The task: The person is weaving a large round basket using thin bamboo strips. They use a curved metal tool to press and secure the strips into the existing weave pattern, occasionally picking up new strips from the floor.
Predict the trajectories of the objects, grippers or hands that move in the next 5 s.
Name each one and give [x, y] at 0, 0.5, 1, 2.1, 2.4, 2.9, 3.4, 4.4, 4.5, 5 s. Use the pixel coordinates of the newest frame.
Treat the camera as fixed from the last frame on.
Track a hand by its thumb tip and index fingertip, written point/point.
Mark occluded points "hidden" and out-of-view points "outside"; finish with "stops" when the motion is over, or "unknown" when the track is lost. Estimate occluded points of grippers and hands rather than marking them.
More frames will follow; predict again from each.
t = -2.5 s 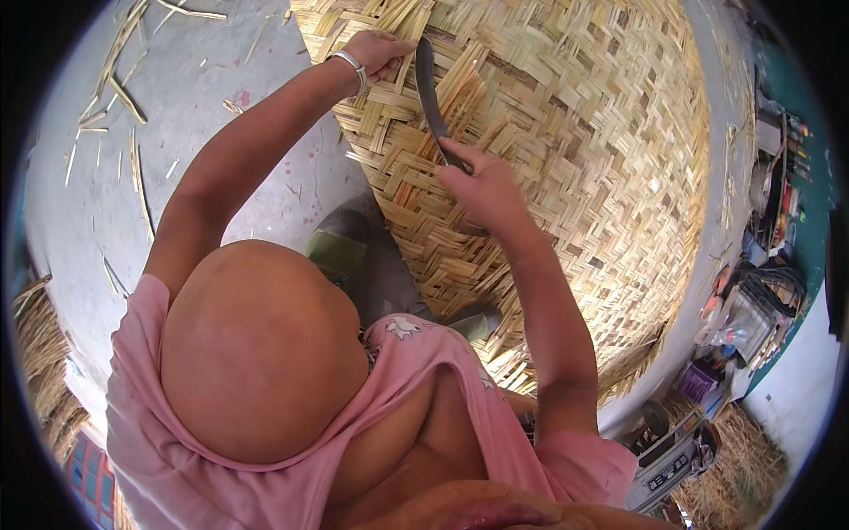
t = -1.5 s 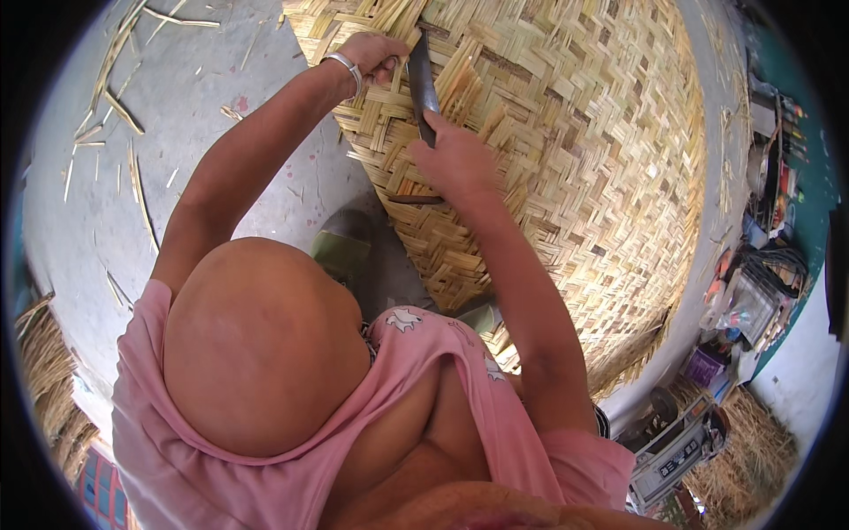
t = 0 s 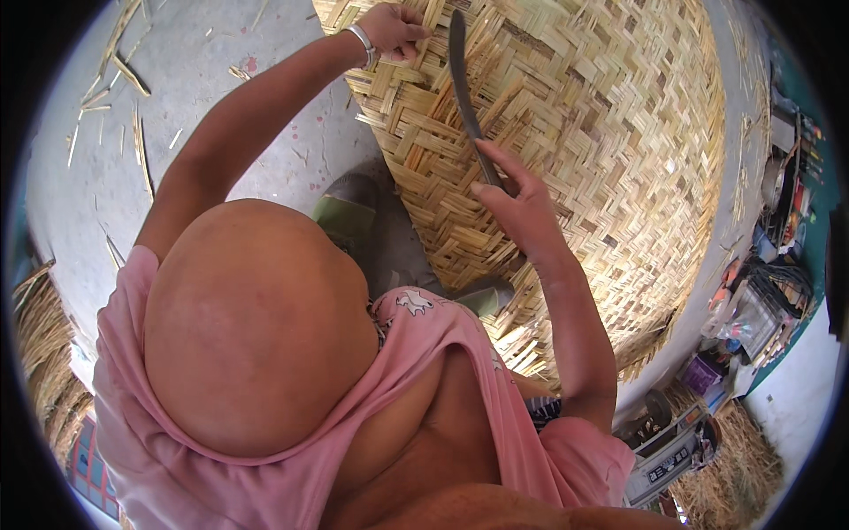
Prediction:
curved metal weaving tool: [468, 117] [447, 104] [436, 100] [472, 169] [536, 149] [463, 138] [443, 116] [459, 134] [466, 153] [502, 156]
left hand: [425, 33]/[419, 39] [431, 28]/[421, 22] [444, 17]/[417, 35] [424, 36]/[406, 28] [463, 59]/[464, 61] [428, 62]/[412, 66] [440, 32]/[432, 41] [442, 47]/[414, 40] [440, 46]/[414, 38] [469, 92]/[455, 91]
right hand: [475, 188]/[477, 148] [447, 150]/[453, 127] [420, 140]/[441, 111] [489, 238]/[494, 193] [526, 216]/[537, 173] [469, 204]/[474, 161] [437, 175]/[449, 143] [454, 192]/[464, 153] [473, 221]/[477, 178] [499, 224]/[507, 177]

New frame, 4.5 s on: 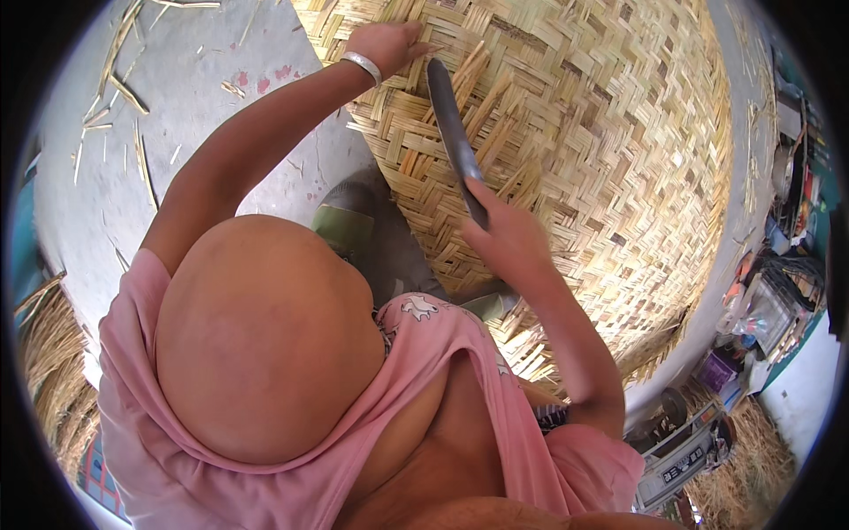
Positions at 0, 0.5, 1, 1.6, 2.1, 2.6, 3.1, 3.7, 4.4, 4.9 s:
curved metal weaving tool: [462, 155] [496, 158] [488, 149] [459, 147] [447, 134] [447, 129] [448, 135] [457, 146] stops
left hand: [433, 46]/[406, 40] [463, 91]/[449, 92] [455, 92]/[440, 90] [435, 71]/[427, 77] [442, 67]/[429, 77] [432, 104]/[424, 115] [446, 73]/[426, 89] [441, 84]/[423, 97] stops
right hand: [470, 225]/[475, 180] [495, 228]/[503, 178] [487, 215]/[494, 171] [465, 211]/[466, 177] [437, 168]/[454, 131] [436, 168]/[451, 129] [438, 169]/[451, 131] [444, 88]/[455, 97] [434, 64]/[444, 88] [438, 71]/[447, 90]

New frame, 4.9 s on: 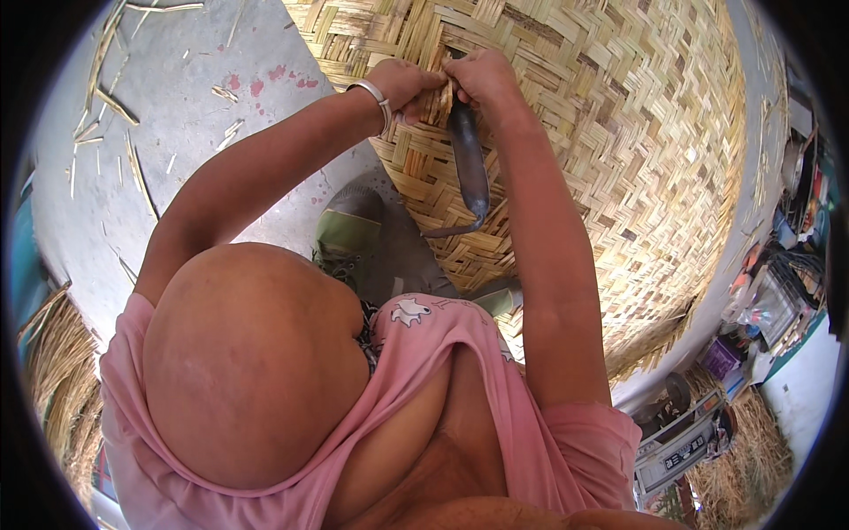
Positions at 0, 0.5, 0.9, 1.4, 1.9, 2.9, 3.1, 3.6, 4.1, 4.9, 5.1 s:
curved metal weaving tool: [466, 143] [466, 143] [466, 143] [466, 143] [460, 130] [475, 158] [469, 122] [492, 169] [566, 211] [532, 208] [534, 211]
left hand: [445, 78]/[428, 93] [433, 67]/[429, 87] [442, 77]/[432, 91] [441, 92]/[432, 104] [447, 102]/[418, 80] [439, 102]/[424, 71] [441, 97]/[424, 69] [437, 91]/[423, 64] [486, 94]/[487, 88] [460, 131]/[476, 99] [451, 133]/[473, 102]
right hand: [444, 64]/[453, 84] [448, 54]/[459, 61] [445, 52]/[452, 57] [442, 62]/[448, 68] [463, 155]/[472, 135] [471, 203]/[491, 157] [470, 161]/[488, 117] [502, 232]/[512, 187] [557, 286]/[576, 235] [533, 278]/[549, 229] [537, 285]/[555, 235]

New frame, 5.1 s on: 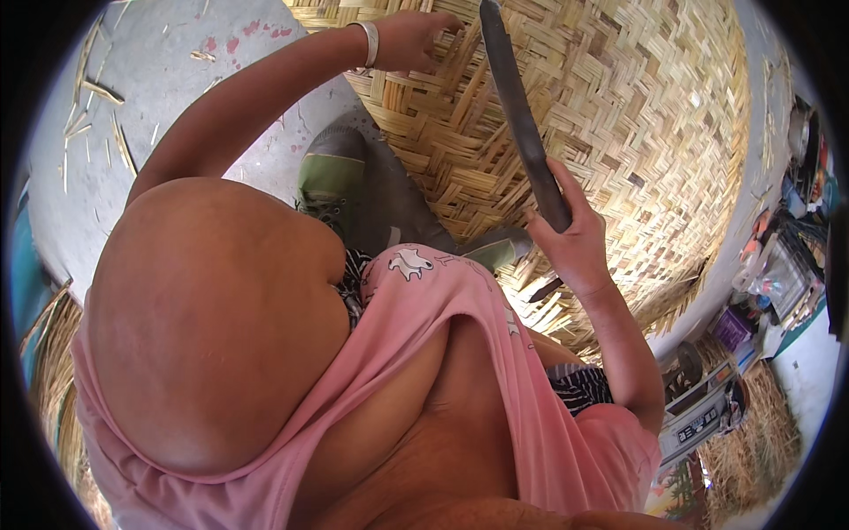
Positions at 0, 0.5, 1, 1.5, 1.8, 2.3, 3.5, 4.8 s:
curved metal weaving tool: [527, 136] [524, 129] [529, 123] [517, 124] [471, 113] [461, 117] [455, 91] outside
left hand: [431, 66]/[453, 36] [433, 49]/[426, 45] [462, 63]/[461, 66] [440, 48]/[429, 50] [446, 40]/[432, 47] [453, 14]/[438, 33] [453, 25]/[437, 38] [432, 50]/[413, 38]
right hand: [537, 218]/[553, 163] [544, 195]/[551, 143] [542, 196]/[552, 143] [524, 198]/[533, 139] [480, 187]/[483, 147] [461, 179]/[473, 140] [444, 125]/[459, 86] [468, 22]/outside

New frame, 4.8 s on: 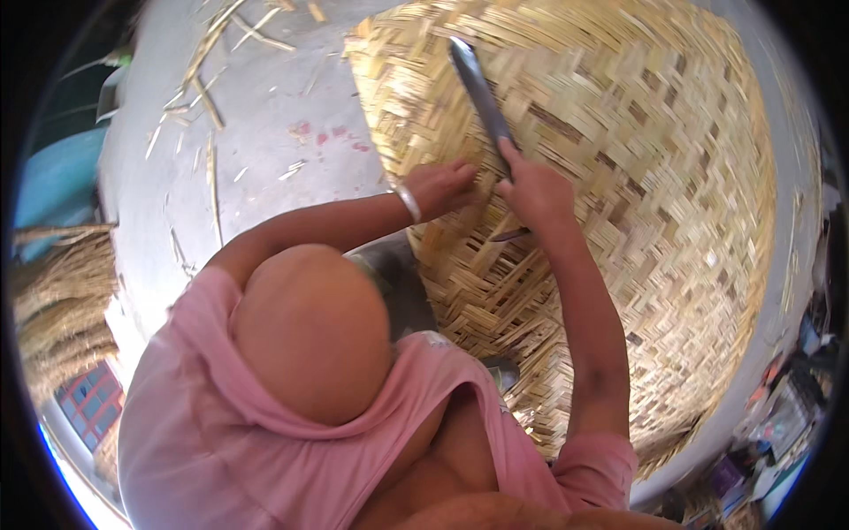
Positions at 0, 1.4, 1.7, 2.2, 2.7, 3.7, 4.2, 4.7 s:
curved metal weaving tool: [494, 122] [556, 144] [555, 144] [511, 128] stops
long wide golden bamboo strip: hidden outside outside [274, 5] [394, 62] [265, 78] stops
short flat pale bamboo strip: hidden hidden hidden [190, 60] [190, 60] [221, 52] [197, 75] [277, 109]
left hand: [476, 199]/[464, 183] [248, 16]/[241, 7] [244, 26]/[247, 23] [260, 45]/[262, 67] [352, 105]/[346, 128] [219, 62]/[222, 57] [200, 67]/[203, 69] [328, 88]/[343, 94]
right hand: [507, 184]/[507, 147] [545, 223]/[566, 180] [542, 223]/[564, 182] [443, 129]/[460, 101] [385, 55]/[382, 67] [377, 124]/[371, 104] [368, 122]/[362, 102] [322, 73]/[326, 80]

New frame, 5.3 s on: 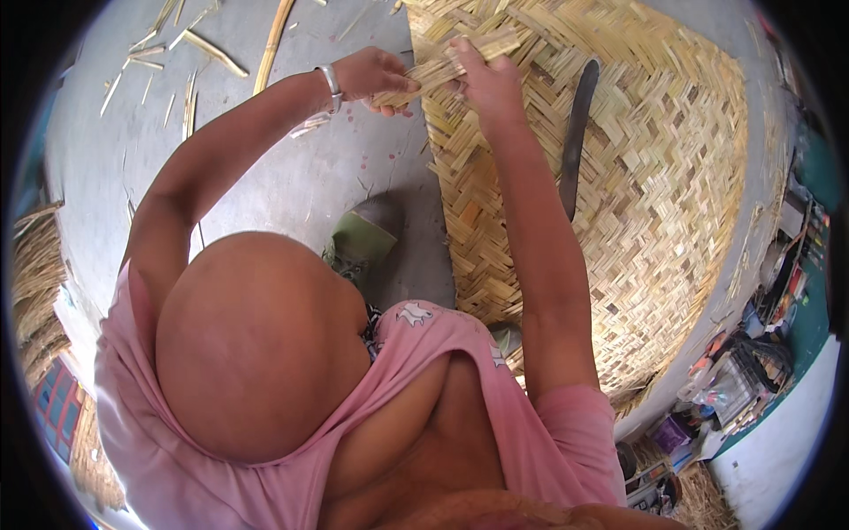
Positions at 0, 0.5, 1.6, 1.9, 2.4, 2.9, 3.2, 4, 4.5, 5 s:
short flat pale bamboo strip: [444, 68] [565, 48] [566, 37] [558, 33] [547, 26] [556, 31] [548, 17] [554, 39] [551, 45] [549, 38]
left hand: [415, 88]/[409, 94] [462, 24]/[466, 14] [483, 29]/[484, 12] [486, 24]/[480, 12] [486, 14]/outside [471, 19]/[462, 8] [469, 28]/[474, 19] [468, 27]/[478, 27] [475, 20]/[477, 21] [471, 20]/[475, 24]
right hand: [461, 44]/[452, 48] [574, 49]/[564, 46] [567, 40]/[539, 44] [555, 38]/[550, 36] [535, 37]/[539, 29] [559, 33]/[548, 32] [549, 24]/[546, 37] [564, 45]/[545, 41] [560, 59]/[547, 54] [549, 44]/[535, 43]

